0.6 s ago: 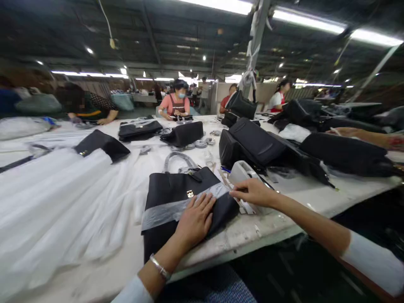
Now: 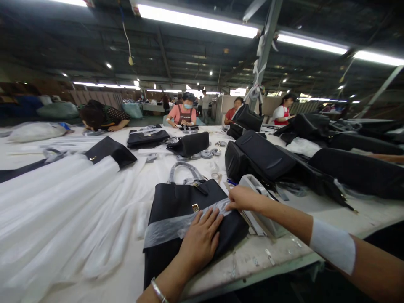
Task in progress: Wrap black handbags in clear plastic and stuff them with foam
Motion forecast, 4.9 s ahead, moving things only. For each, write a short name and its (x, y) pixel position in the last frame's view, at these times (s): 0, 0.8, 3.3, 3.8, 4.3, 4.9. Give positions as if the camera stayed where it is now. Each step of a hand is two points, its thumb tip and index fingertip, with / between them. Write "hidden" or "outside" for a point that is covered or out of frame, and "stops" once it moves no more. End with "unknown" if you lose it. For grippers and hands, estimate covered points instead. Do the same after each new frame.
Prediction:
black handbag with gold clasp: (191, 227) (191, 227) (191, 227) (191, 227) (198, 225) (203, 220)
clear plastic wrap strip: (186, 225) (186, 225) (186, 225) (186, 225) (203, 219) (205, 212)
left hand: (219, 234)/(225, 215) (218, 234)/(225, 216) (220, 234)/(222, 216) (220, 234)/(223, 216) (200, 222)/(204, 210) (195, 196)/(198, 193)
right hand: (227, 209)/(235, 206) (234, 204)/(237, 206) unknown

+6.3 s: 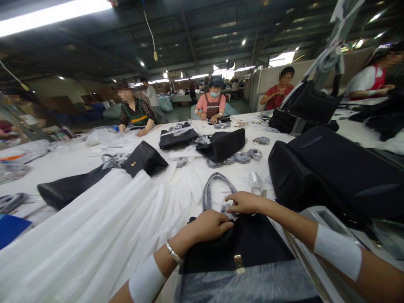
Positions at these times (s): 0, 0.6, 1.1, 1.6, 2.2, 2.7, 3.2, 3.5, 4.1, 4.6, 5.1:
black handbag with gold clasp: (243, 265) (242, 266) (242, 278) (247, 289) (247, 291) (248, 289) (250, 300) (247, 301) (250, 299) (251, 294) (246, 300)
clear plastic wrap strip: (245, 284) (244, 285) (243, 284) (238, 290) (246, 287) (248, 291) (253, 297) outside (255, 294) (256, 292) outside
left hand: (232, 226)/(228, 228) (224, 214)/(226, 206) (214, 193)/(217, 191) (235, 238)/(243, 231) (236, 236)/(237, 233) (220, 212)/(222, 210) (239, 247)/(243, 245) (242, 263)/(247, 256) (240, 275)/(251, 273) (247, 286)/(255, 280) (243, 301)/(242, 281)
right hand: (228, 210)/(225, 201) (225, 194)/(222, 192) (237, 219)/(227, 210) (258, 274)/(246, 260) (243, 230)/(233, 222) (228, 225)/(226, 225) (247, 242)/(239, 233) outside/(253, 281) (231, 238)/(229, 212) (238, 234)/(233, 218) outside/(262, 287)

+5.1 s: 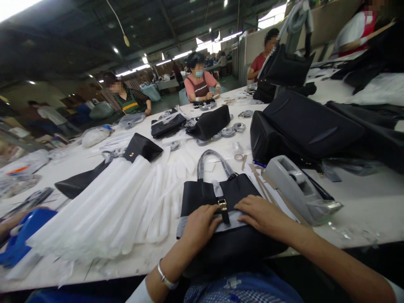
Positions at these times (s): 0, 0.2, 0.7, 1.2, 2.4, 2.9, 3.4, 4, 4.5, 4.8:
black handbag with gold clasp: (227, 223) (229, 222) (229, 221) (230, 220) (230, 204) (221, 193) (221, 193) (221, 193) (220, 198) (220, 197)
coiled plastic-wrapped strap: (216, 136) (216, 136) (216, 136) (216, 136) (216, 136) (216, 136) (200, 141) (200, 155) (205, 160) (207, 160)
left hand: (221, 219)/(222, 211) (222, 224)/(217, 218) (227, 225)/(220, 230) (217, 212)/(219, 200) (210, 201)/(215, 200) (206, 143)/(206, 141) (199, 146)/(198, 144) (196, 163)/(198, 155) (208, 154)/(207, 152) (204, 140)/(204, 142)
right hand: (239, 217)/(234, 211) (239, 220)/(238, 214) (241, 221)/(235, 216) (234, 203)/(226, 196) (183, 182)/(180, 187) unknown

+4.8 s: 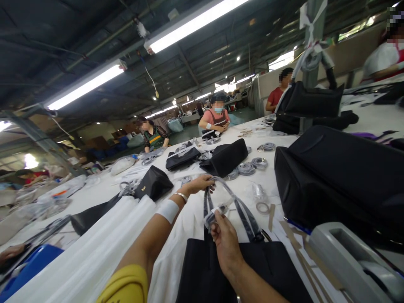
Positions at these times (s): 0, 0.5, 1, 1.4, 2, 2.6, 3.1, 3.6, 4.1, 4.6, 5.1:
black handbag with gold clasp: (237, 278) (238, 289) (240, 297) (243, 299) (242, 298) (243, 300) outside outside outside outside outside
coiled plastic-wrapped strap: (215, 216) (213, 224) (231, 225) (225, 222) (227, 225) (227, 223) (227, 220) (206, 231) (211, 261) (208, 276) (201, 283)
left hand: (215, 182)/(216, 184) (207, 183)/(207, 188) (217, 207)/(219, 198) (213, 208)/(216, 200) (216, 211)/(219, 198) (216, 213)/(222, 201) (214, 210)/(215, 200) (210, 208)/(212, 202) (223, 222)/(224, 210) (226, 233)/(226, 219) (224, 235)/(225, 220)
right hand: (216, 212)/(215, 216) (213, 212)/(212, 214) (220, 210)/(216, 207) (219, 209)/(214, 208) (220, 210)/(214, 203) (219, 209)/(214, 208) (219, 210)/(214, 206) (210, 210)/(208, 214) outside outside outside

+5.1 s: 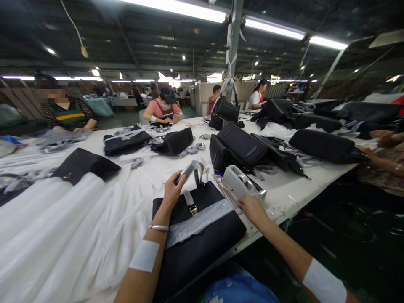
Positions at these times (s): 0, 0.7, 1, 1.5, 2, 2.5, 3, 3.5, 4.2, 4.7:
coiled plastic-wrapped strap: (187, 171) (187, 171) (187, 171) (187, 171) (187, 171) (187, 171) (185, 169) (191, 171) (196, 172) (195, 172)
brown and white paper strip: hidden (226, 190) (226, 192) (226, 192) (224, 191) (225, 187) (196, 182) (188, 175) (188, 173) (186, 176)
left hand: (186, 176)/(185, 171) (185, 175)/(184, 171) (184, 176)/(184, 171) (184, 176)/(184, 171) (184, 176)/(183, 171) (184, 175)/(183, 171) (180, 173)/(181, 170) (187, 178)/(187, 173) (193, 180)/(194, 176) (192, 180)/(176, 172)
right hand: (239, 204)/(240, 206) (231, 191)/(230, 194) (232, 193)/(232, 195) (232, 199)/(231, 198) (232, 198)/(231, 199) (233, 192)/(232, 194) (196, 184)/(194, 185) (189, 179)/(186, 179) (195, 178)/(193, 181) (193, 179)/(190, 181)

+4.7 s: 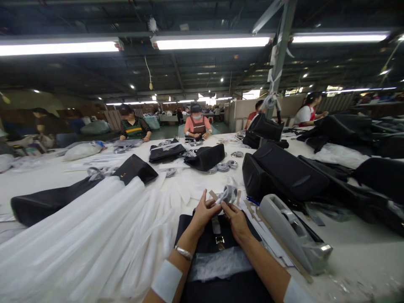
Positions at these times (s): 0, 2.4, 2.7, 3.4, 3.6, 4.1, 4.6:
black handbag with gold clasp: (221, 259) (195, 233) (216, 241) (224, 261) (225, 262) (226, 261) (227, 264)
brown and white paper strip: (216, 197) (223, 201) stops
piece of clear tape: hidden hidden hidden hidden (322, 234) (327, 264) (234, 209)
left hand: (221, 204)/(205, 190) (222, 207)/(223, 198) (221, 205)/(220, 198) stops

